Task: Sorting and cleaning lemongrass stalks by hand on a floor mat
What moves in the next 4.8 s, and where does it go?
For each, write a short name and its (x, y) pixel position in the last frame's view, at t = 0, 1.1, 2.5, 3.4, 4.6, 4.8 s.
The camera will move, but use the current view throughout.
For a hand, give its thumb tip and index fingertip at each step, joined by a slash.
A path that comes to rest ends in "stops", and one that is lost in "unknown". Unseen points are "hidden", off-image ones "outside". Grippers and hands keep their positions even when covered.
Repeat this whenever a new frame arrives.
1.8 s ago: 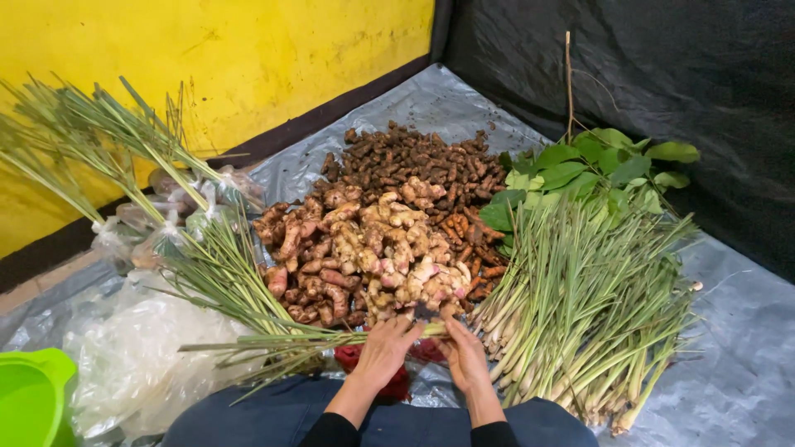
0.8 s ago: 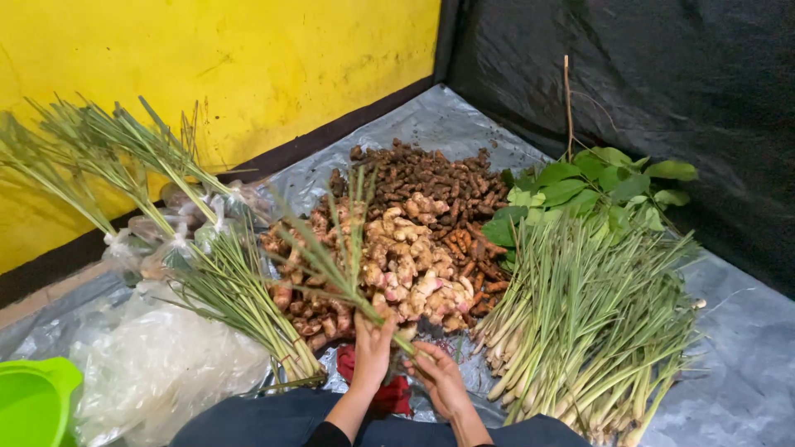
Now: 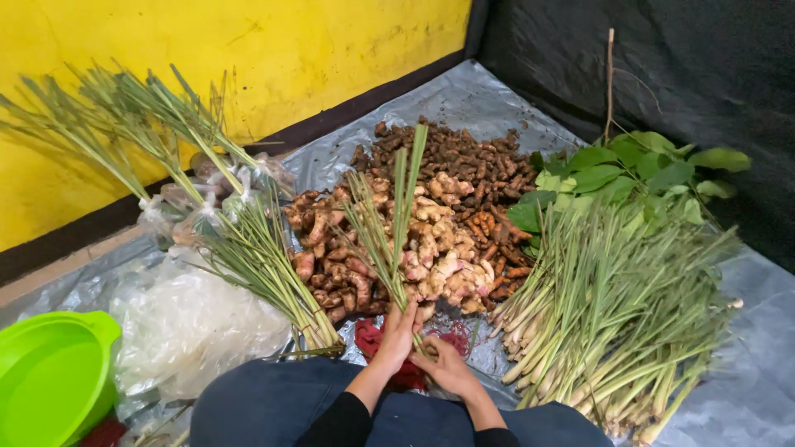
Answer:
small lemongrass bunch: (393, 276) (296, 275) hidden hidden hidden hidden
small lemongrass bunch: hidden hidden hidden (452, 270) (430, 255) (436, 254)
left hand: (414, 301)/(416, 309) (312, 286)/(300, 283) (418, 319)/(424, 303) (435, 325)/(446, 328) (421, 316)/(433, 318) (428, 321)/(439, 318)
right hand: (410, 356)/(417, 354) (445, 332)/(439, 324) (493, 315)/(497, 306) (412, 359)/(414, 355) (513, 325)/(521, 312) (466, 324)/(463, 310)

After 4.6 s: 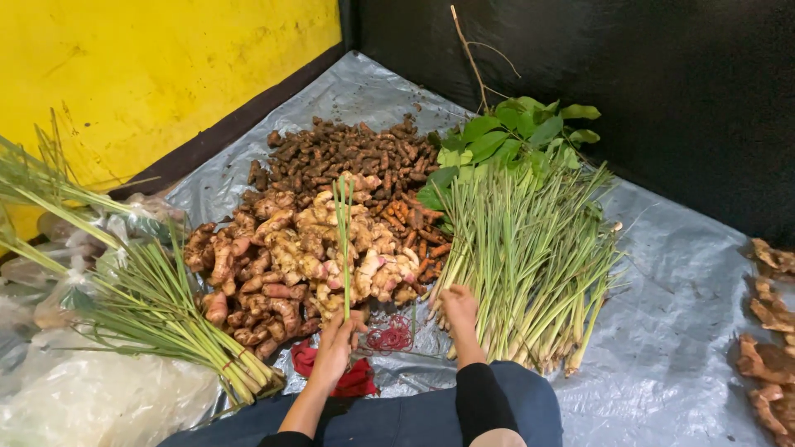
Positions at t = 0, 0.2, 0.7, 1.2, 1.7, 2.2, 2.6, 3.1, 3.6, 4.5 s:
small lemongrass bunch: (345, 255) (352, 252) (366, 271) (342, 271) (347, 271) (353, 270) (348, 269) (354, 270) (315, 279) (279, 343)
left hand: (350, 318)/(364, 316) (359, 321)/(369, 315) (362, 325)/(368, 310) (358, 322)/(364, 313) (358, 323)/(366, 318) (359, 324)/(365, 316) (357, 324)/(363, 310) (357, 320)/(365, 313) (349, 316)/(352, 307) (366, 362)/(361, 331)
right hand: (442, 299)/(447, 285) (396, 313)/(392, 300) (365, 328)/(356, 319) (392, 305)/(390, 304) (434, 298)/(451, 284) (431, 300)/(458, 280) (387, 318)/(392, 314) (365, 333)/(366, 323) (358, 341)/(357, 320) (376, 344)/(364, 337)

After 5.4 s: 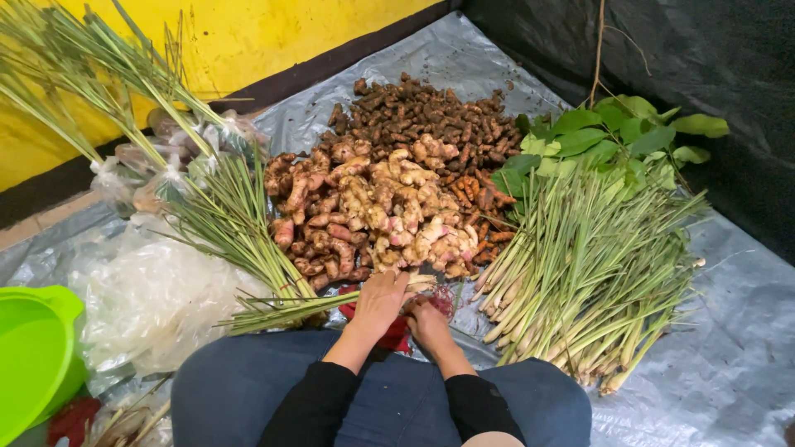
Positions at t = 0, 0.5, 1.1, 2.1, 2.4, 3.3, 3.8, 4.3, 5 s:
small lemongrass bunch: (329, 303) (331, 307) (332, 306) (332, 304) (332, 304) (341, 300) (335, 301) (337, 301) (345, 278)
left hand: (415, 295)/(405, 278) (413, 293)/(400, 283) (412, 293)/(399, 284) (415, 293)/(405, 285) (415, 293)/(405, 284) (422, 300)/(415, 286) (408, 283)/(404, 265) (410, 273)/(402, 261) (421, 298)/(427, 289)
right hand: (404, 318)/(405, 311) (435, 291)/(440, 283) (411, 312)/(408, 300) (456, 283)/(459, 266) (449, 289)/(459, 264) (426, 299)/(441, 274) (414, 301)/(407, 304) (451, 286)/(438, 266) (452, 280)/(441, 273)

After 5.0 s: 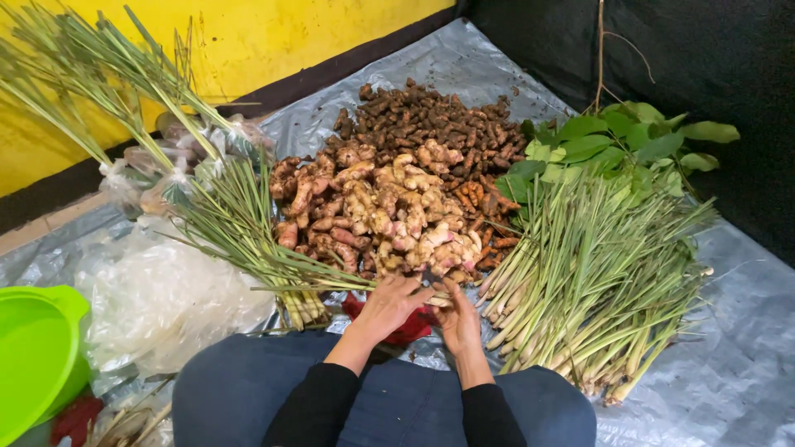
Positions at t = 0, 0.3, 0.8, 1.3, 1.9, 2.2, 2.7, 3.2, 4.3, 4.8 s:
small lemongrass bunch: (348, 283) (358, 276) (397, 227) (377, 230) (376, 233) (309, 216) (264, 235) (246, 237) hidden hidden
left hand: (424, 305)/(431, 295) (422, 309)/(424, 304) (435, 306)/(415, 277) (409, 266)/(417, 272) (397, 262)/(400, 263) (328, 244)/(324, 243) (286, 250)/(286, 262) (261, 245)/(255, 252) (292, 241)/(286, 233) (406, 283)/(406, 274)
right hand: (456, 286)/(445, 279) (438, 295)/(435, 287) (441, 296)/(441, 286) (420, 301)/(420, 293) (421, 300)/(407, 293) (427, 296)/(411, 289) (433, 295)/(417, 287) (432, 296)/(417, 287) (475, 286)/(470, 282) (474, 293)/(478, 280)

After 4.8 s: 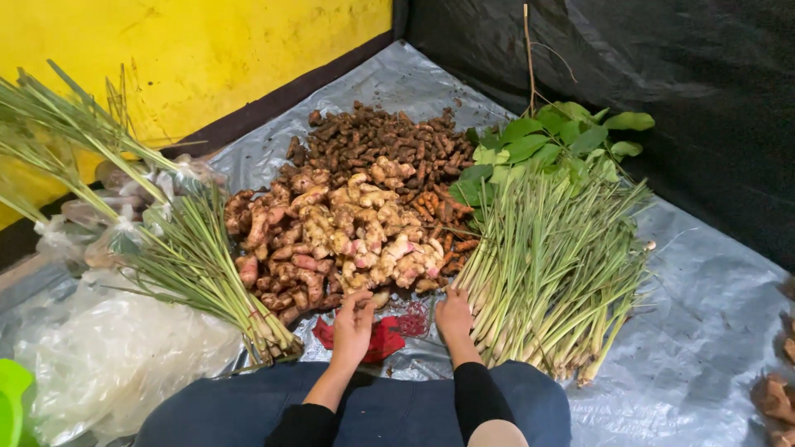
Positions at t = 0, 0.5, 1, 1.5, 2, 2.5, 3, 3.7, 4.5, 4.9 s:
small lemongrass bunch: hidden hidden hidden (443, 269) (427, 242) (416, 235) (417, 235) (401, 239) (422, 252) (414, 245)
left hand: (371, 303)/(370, 294) (376, 310)/(380, 303) (380, 312)/(381, 305) (393, 313)/(395, 310) (391, 321)/(398, 320) (390, 318)/(397, 315) (389, 318)/(398, 315) (384, 317)/(388, 311) (393, 324)/(396, 304) (390, 322)/(396, 307)
right hand: (442, 303)/(445, 289) (460, 294)/(464, 279) (451, 290)/(450, 288) (399, 321)/(399, 316) (429, 325)/(437, 339) (464, 317)/(480, 308) (463, 321)/(475, 315) (400, 326)/(396, 326) (480, 301)/(486, 300) (499, 317)/(501, 324)

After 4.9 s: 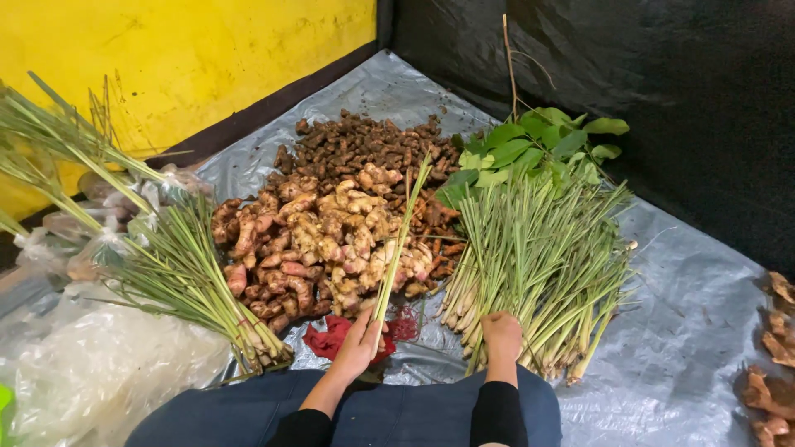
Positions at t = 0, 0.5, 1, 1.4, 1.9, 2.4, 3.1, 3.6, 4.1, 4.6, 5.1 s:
small lemongrass bunch: (400, 246) (402, 250) (425, 258) (347, 244) (294, 297) (284, 346) (288, 344) (285, 347) (285, 348) stops
left hand: (378, 322)/(384, 308) (379, 323)/(383, 306) (396, 332)/(399, 313) (373, 313)/(375, 301) (384, 325)/(385, 324) (393, 345)/(373, 335) (379, 326)/(362, 314) stops
right hand: (485, 315)/(488, 322) (444, 293)/(442, 291) (401, 310)/(409, 292) (385, 321)/(365, 338) (397, 310)/(394, 324) (392, 323)/(383, 324) (409, 339)/(409, 335) (409, 333)/(410, 332) (411, 314)/(419, 304) (417, 308)/(420, 296) (386, 330)/(396, 295)

